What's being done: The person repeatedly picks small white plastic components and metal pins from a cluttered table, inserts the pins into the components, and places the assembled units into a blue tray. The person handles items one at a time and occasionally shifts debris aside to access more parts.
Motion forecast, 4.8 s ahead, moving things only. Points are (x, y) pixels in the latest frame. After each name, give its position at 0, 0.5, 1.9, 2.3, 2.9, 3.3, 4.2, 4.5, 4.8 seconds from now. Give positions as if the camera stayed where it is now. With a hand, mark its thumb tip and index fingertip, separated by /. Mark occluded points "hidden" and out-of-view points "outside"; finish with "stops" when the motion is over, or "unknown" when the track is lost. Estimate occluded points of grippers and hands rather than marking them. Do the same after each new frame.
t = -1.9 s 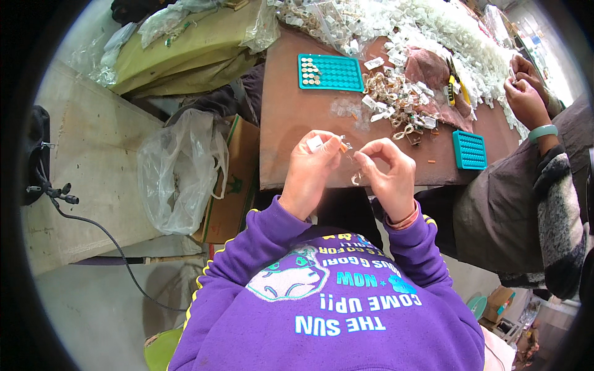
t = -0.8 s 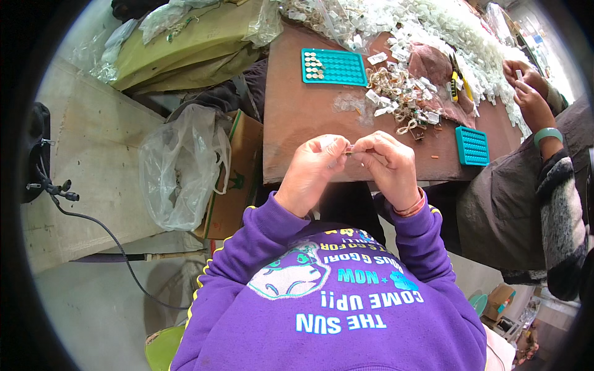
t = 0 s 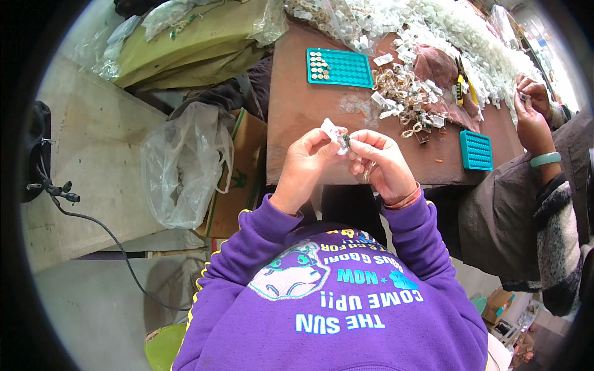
white plastic battery case with wire light string: (336, 135) (346, 144) (329, 134) (330, 126) (306, 80) (307, 80) (319, 80) (323, 82) (324, 83)
left hand: (337, 143)/(342, 130) (342, 154)/(337, 143) (330, 142)/(323, 138) (321, 127)/(325, 129) (296, 81)/(301, 83) (297, 82)/(302, 83) (309, 84)/(316, 81) (312, 86)/(319, 85) (314, 85)/(320, 84)
right hand: (356, 143)/(348, 142) (354, 159)/(352, 154) (341, 153)/(347, 154) (334, 152)/(335, 150) (329, 55)/(330, 52) (329, 58)/(330, 57) (332, 85)/(331, 80) (331, 91)/(327, 83) (331, 85)/(326, 79)

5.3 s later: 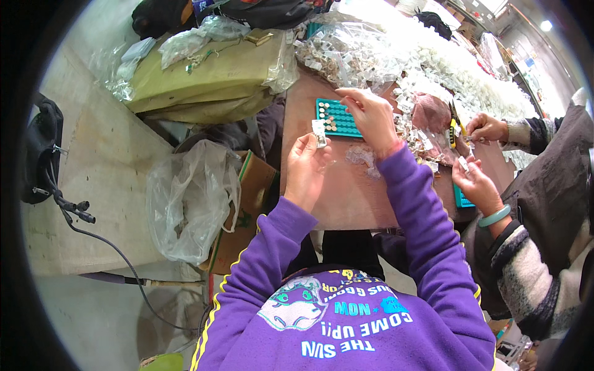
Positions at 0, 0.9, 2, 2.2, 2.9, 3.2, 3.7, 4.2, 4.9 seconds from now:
white plastic battery case with wire light string: (319, 134) (330, 135) (327, 136) (345, 147) (369, 190) (368, 210) (372, 215) (332, 170) (328, 168)
left hand: (310, 135)/(314, 135) (321, 138)/(324, 135) (317, 138)/(322, 136) (333, 148)/(340, 145) (358, 185)/(365, 181) (356, 203)/(368, 195) (361, 212)/(375, 203) (326, 169)/(326, 160) (320, 171)/(321, 158)
right hand: (344, 104)/(342, 95) (345, 130)/(342, 125) (339, 149)/(331, 136) (349, 141)/(344, 139) (375, 189)/(377, 175) (374, 207)/(377, 196) (373, 228)/(379, 214) (358, 156)/(354, 149) (355, 159)/(354, 154)

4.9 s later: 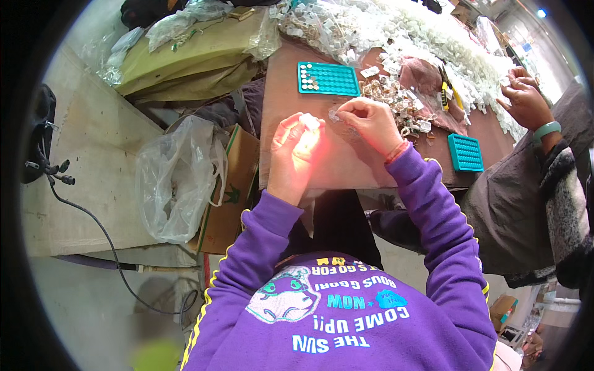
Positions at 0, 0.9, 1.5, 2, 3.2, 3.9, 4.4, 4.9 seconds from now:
white plastic battery case with wire light string: (309, 123) (342, 130) (347, 134) (348, 139) hidden hidden hidden hidden
white plastic battery case with wire light string: hidden hidden hidden hidden hidden (377, 113) (362, 138) (329, 138)
left hand: (300, 126)/(302, 114) (332, 125)/(340, 119) (337, 129)/(347, 124) (340, 131)/(350, 129) (370, 6)/outside (356, 123)/(355, 117) (351, 144)/(361, 129) (325, 122)/(331, 113)
right hand: (339, 116)/(339, 113) (358, 125)/(358, 122) (360, 132)/(362, 129) (359, 134)/(361, 133) (377, 177)/(379, 173) (382, 129)/(375, 122) (360, 140)/(362, 137) (407, 146)/(411, 142)

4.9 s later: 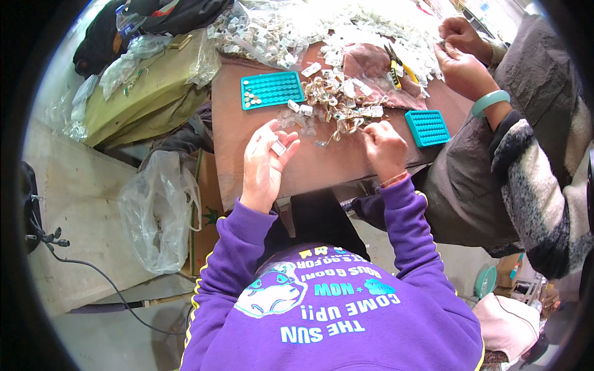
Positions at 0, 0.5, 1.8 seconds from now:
white plastic battery case with wire light string: (278, 148) (311, 137) (284, 159)
left hand: (270, 134)/(276, 123) (304, 139)/(311, 132) (291, 153)/(299, 150)
right hand: (364, 135)/(366, 131) (330, 141)/(326, 137) (320, 144)/(308, 132)

